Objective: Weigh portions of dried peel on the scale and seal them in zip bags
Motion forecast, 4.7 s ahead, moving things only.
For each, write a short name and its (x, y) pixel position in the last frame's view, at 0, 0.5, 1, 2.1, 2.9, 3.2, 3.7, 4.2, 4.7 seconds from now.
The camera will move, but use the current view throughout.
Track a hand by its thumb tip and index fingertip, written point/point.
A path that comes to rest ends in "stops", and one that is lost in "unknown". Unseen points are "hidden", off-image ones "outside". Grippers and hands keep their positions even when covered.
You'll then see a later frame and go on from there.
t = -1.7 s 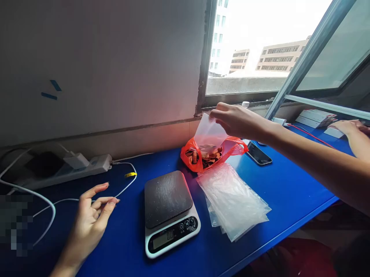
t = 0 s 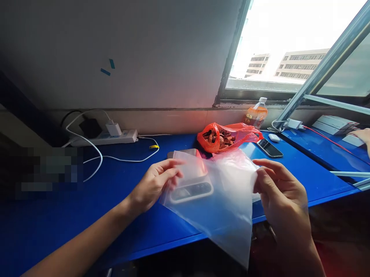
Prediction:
empty clear zip bag: (213, 199) (200, 244) (199, 224) (222, 164) (181, 233) (179, 240) (175, 244) (175, 239) (169, 232)
left hand: (182, 170)/(184, 165) (196, 204)/(196, 193) (187, 183)/(184, 188) (199, 207)/(189, 207) (186, 187)/(183, 200) (192, 196)/(190, 203) (195, 197)/(191, 198) (189, 189)/(189, 193) (181, 183)/(180, 184)
right hand: (258, 170)/(254, 162) (210, 189)/(206, 180) (230, 190)/(233, 178) (234, 199)/(230, 199) (219, 212)/(222, 195) (201, 196)/(195, 189) (197, 197)/(193, 183) (199, 193)/(193, 189) (186, 186)/(184, 181)

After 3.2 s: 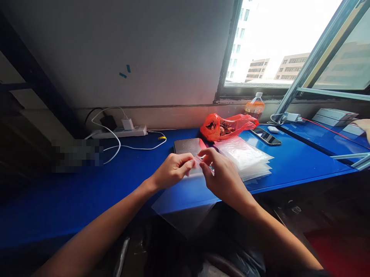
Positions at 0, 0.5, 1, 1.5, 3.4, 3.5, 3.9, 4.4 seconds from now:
empty clear zip bag: (186, 196) (183, 200) (183, 197) (179, 190) (242, 150) (244, 148) (249, 151) (245, 156)
left hand: (196, 163)/(194, 172) (199, 164)/(195, 168) (193, 158)/(194, 162) (187, 153)/(186, 156) (223, 124)/(227, 126) (223, 123)/(229, 128) (225, 135)/(221, 134) (206, 143)/(207, 138)
right hand: (203, 164)/(198, 159) (200, 166)/(197, 154) (202, 163)/(197, 159) (191, 156)/(189, 152) (256, 142)/(260, 133) (257, 142)/(260, 134) (263, 142)/(256, 143) (220, 153)/(224, 144)

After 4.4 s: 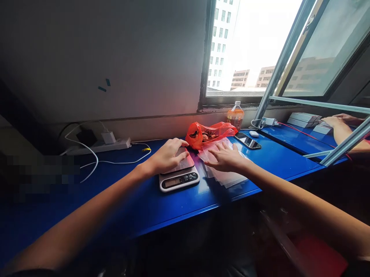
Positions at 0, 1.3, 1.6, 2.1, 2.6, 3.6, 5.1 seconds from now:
empty clear zip bag: (227, 165) (219, 163) stops
left hand: (188, 154)/(190, 149) (144, 166)/(144, 161) (148, 162)/(146, 157) (148, 161)/(146, 156) (137, 152)/(133, 148) (141, 155)/(139, 154) (142, 158)/(139, 157)
right hand: (204, 162)/(209, 153) (172, 144)/(173, 147) (177, 146)/(178, 146) (179, 144)/(180, 146) (184, 139)/(188, 142) (199, 130)/(202, 133) (220, 125)/(219, 119)

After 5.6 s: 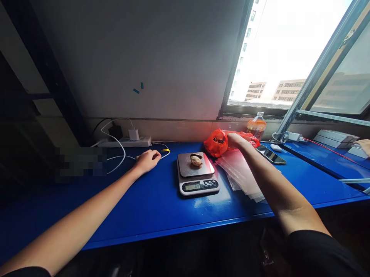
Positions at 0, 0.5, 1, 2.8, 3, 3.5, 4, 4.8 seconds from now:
brown dried peel piece: hidden hidden (215, 131) (202, 162) stops

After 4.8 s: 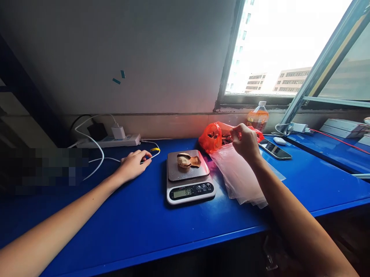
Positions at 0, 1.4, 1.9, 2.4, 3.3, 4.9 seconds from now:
flat tan dried peel piece: hidden hidden hidden hidden (227, 132) (177, 169)

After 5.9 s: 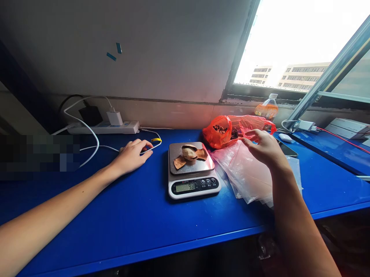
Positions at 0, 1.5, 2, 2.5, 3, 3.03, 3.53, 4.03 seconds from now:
left hand: (152, 150)/(152, 148) (175, 171)/(180, 159) (165, 163)/(169, 150) (166, 167)/(173, 153) (166, 168)/(173, 153) (166, 167)/(174, 153) (166, 169)/(169, 155) (166, 168)/(168, 157)
right hand: (243, 140)/(244, 137) (191, 155)/(187, 155) (211, 140)/(211, 149) (208, 142)/(210, 151) (209, 143)/(208, 149) (209, 143)/(208, 149) (225, 143)/(227, 149) (223, 170)/(223, 145)

